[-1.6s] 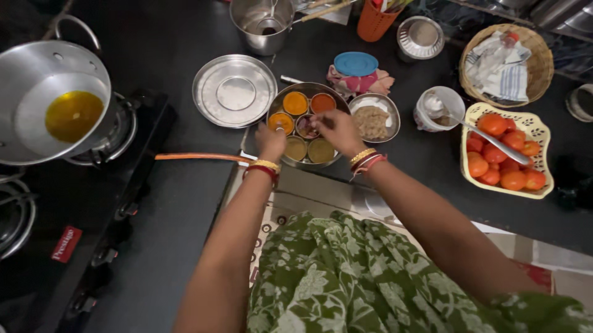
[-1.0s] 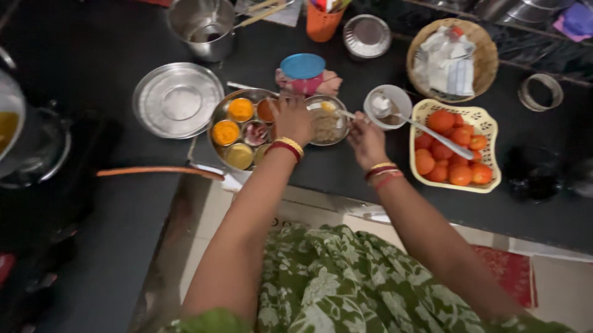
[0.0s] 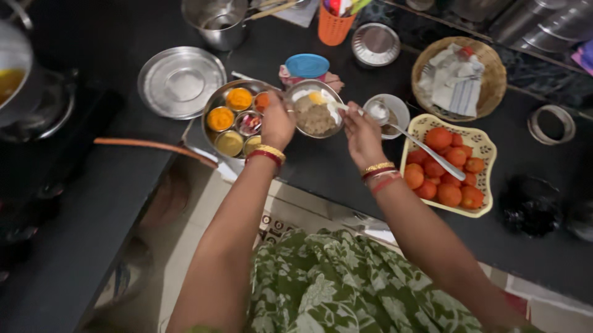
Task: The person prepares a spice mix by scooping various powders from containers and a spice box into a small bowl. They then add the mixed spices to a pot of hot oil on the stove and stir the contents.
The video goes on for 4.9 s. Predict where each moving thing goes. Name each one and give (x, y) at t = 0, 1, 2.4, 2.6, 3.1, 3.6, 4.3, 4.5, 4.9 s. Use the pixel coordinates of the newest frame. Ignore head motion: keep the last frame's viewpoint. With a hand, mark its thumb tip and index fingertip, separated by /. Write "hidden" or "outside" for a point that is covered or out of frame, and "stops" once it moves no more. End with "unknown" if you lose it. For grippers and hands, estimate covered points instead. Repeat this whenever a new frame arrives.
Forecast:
small steel bowl with paste: (314, 109) (207, 143) (228, 136) (214, 137) (211, 137) (209, 138) (217, 137) (212, 139) (192, 145)
small white spice spoon: (331, 103) (264, 154) (221, 138) (255, 134) (266, 148) (268, 150) (222, 137) (220, 134) (241, 148)
left hand: (288, 101)/(278, 93) (172, 150)/(178, 146) (196, 143)/(202, 140) (184, 144)/(192, 140) (180, 146)/(188, 140) (178, 146)/(188, 143) (186, 149)/(193, 143) (182, 151)/(189, 145) (160, 158)/(168, 152)
right hand: (353, 110)/(349, 105) (268, 154)/(263, 151) (242, 143)/(235, 134) (267, 130)/(267, 127) (269, 142)/(273, 142) (280, 144)/(279, 142) (241, 137)/(239, 130) (238, 134)/(235, 127) (250, 152)/(245, 147)

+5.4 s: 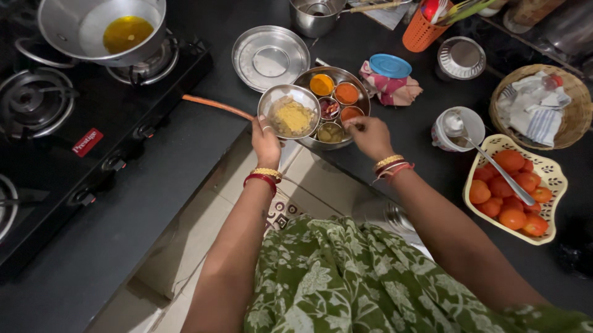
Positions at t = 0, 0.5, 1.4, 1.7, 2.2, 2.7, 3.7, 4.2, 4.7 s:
small steel bowl with paste: (289, 112) (290, 113) (301, 116) (301, 116) (293, 115) (284, 114) (283, 116) (284, 116) (297, 114)
small white spice spoon: (341, 130) (349, 129) (332, 105) (318, 108) (346, 108) (353, 97) (343, 105) (343, 104) (336, 101)
left hand: (262, 117)/(264, 114) (264, 117)/(266, 114) (274, 119)/(277, 117) (273, 119)/(275, 116) (266, 118)/(266, 115) (255, 115)/(259, 110) (255, 120)/(257, 117) (256, 119)/(259, 117) (268, 114)/(273, 111)
right hand: (347, 126)/(347, 123) (367, 128)/(364, 124) (352, 104)/(348, 99) (334, 112)/(331, 106) (366, 110)/(362, 104) (368, 103)/(365, 98) (354, 108)/(353, 104) (355, 109)/(355, 105) (360, 99)/(353, 95)

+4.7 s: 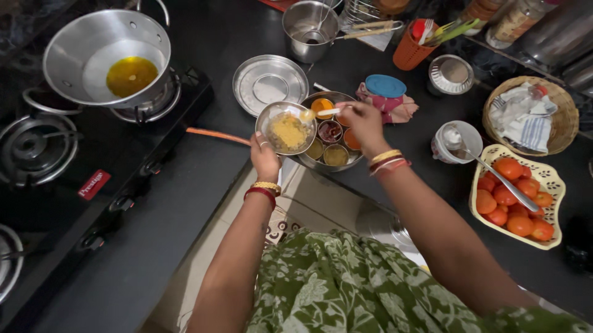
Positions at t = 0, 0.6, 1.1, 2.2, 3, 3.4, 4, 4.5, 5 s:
small steel bowl with paste: (286, 129) (284, 125) (274, 127) (291, 121) (293, 122) (302, 124) stops
small white spice spoon: (322, 113) (333, 105) (331, 112) (317, 110) (362, 107) (373, 124) (363, 134) (360, 135) (366, 123)
left hand: (258, 131)/(262, 128) (257, 133)/(261, 125) (247, 135)/(249, 130) (264, 130)/(266, 126) (267, 132)/(269, 127) (275, 130)/(278, 126) (275, 129)/(278, 124) (275, 129)/(279, 125) (273, 130)/(273, 124)
right hand: (345, 109)/(339, 106) (352, 108)/(347, 106) (347, 114)/(343, 111) (336, 111)/(333, 105) (383, 118)/(378, 114) (386, 125)/(387, 122) (376, 132)/(374, 130) (377, 136)/(374, 133) (386, 126)/(382, 124)

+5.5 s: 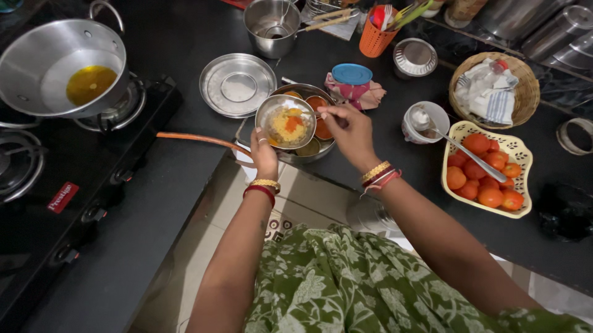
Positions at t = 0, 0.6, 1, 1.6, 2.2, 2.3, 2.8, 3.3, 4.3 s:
small white spice spoon: (308, 112) (345, 120) (339, 126) (340, 130) (344, 125) (344, 124) (327, 107) (327, 107) (332, 133)
right hand: (325, 116)/(323, 108) (358, 121)/(356, 117) (349, 126)/(348, 122) (355, 127)/(351, 126) (363, 126)/(359, 124) (363, 125)/(358, 124) (347, 110)/(344, 110) (346, 109)/(343, 106) (346, 133)/(343, 134)

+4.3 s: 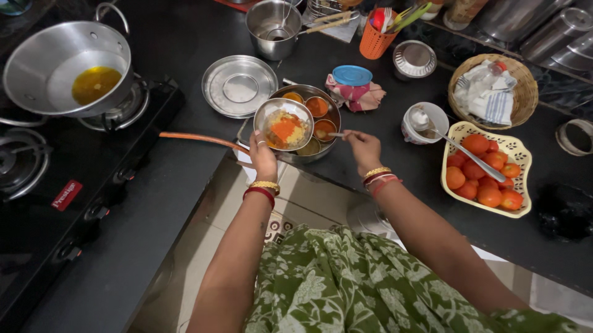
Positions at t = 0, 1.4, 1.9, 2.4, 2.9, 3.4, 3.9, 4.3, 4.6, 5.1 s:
small steel bowl with paste: (283, 125) (282, 124) (290, 127) (293, 127) (269, 126) (259, 125) (238, 128) (233, 129) (236, 127) (245, 124)
small white spice spoon: (334, 134) (346, 126) (327, 116) (319, 115) (340, 122) (320, 126) (296, 115) (286, 120) (292, 121) (292, 106)
left hand: (258, 133)/(259, 128) (258, 133)/(258, 128) (266, 137)/(266, 132) (266, 134)/(269, 129) (245, 137)/(245, 132) (234, 136)/(240, 130) (213, 141)/(215, 135) (209, 143)/(210, 138) (211, 140)/(214, 136) (220, 136)/(224, 132)
right hand: (348, 135)/(344, 135) (362, 131)/(358, 128) (344, 118)/(341, 113) (334, 119)/(332, 112) (356, 123)/(354, 119) (342, 123)/(338, 119) (316, 114)/(313, 110) (304, 118)/(305, 116) (310, 122)/(309, 119) (318, 110)/(315, 106)

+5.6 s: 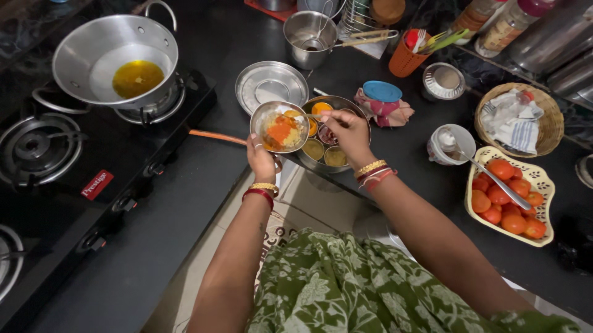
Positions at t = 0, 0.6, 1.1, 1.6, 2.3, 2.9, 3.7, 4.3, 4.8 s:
small steel bowl with paste: (279, 128) (280, 129) (289, 129) (287, 127) (261, 125) (223, 134) (247, 125) (261, 120) (261, 115)
small white spice spoon: (308, 115) (346, 128) (341, 140) stops
round steel spice box: (330, 134) (330, 134) (330, 134) (345, 132) (344, 137) stops
round steel spice box lid: (271, 91) (271, 91) (271, 91) (271, 91) (271, 91) (254, 90) (233, 45) (272, 43) (326, 86)
left hand: (254, 136)/(258, 131) (255, 136)/(260, 131) (262, 136)/(266, 131) (262, 134)/(266, 129) (235, 136)/(240, 131) (199, 150)/(201, 146) (220, 128)/(223, 129) (238, 118)/(238, 122) (292, 93)/(284, 87)
right hand: (324, 119)/(322, 113) (361, 130)/(358, 128) (362, 145)/(375, 133) (380, 144)/(386, 143) (320, 118)/(317, 111) (277, 124)/(274, 121) (250, 74)/(250, 67) (297, 58)/(296, 57) (368, 96)/(362, 94)

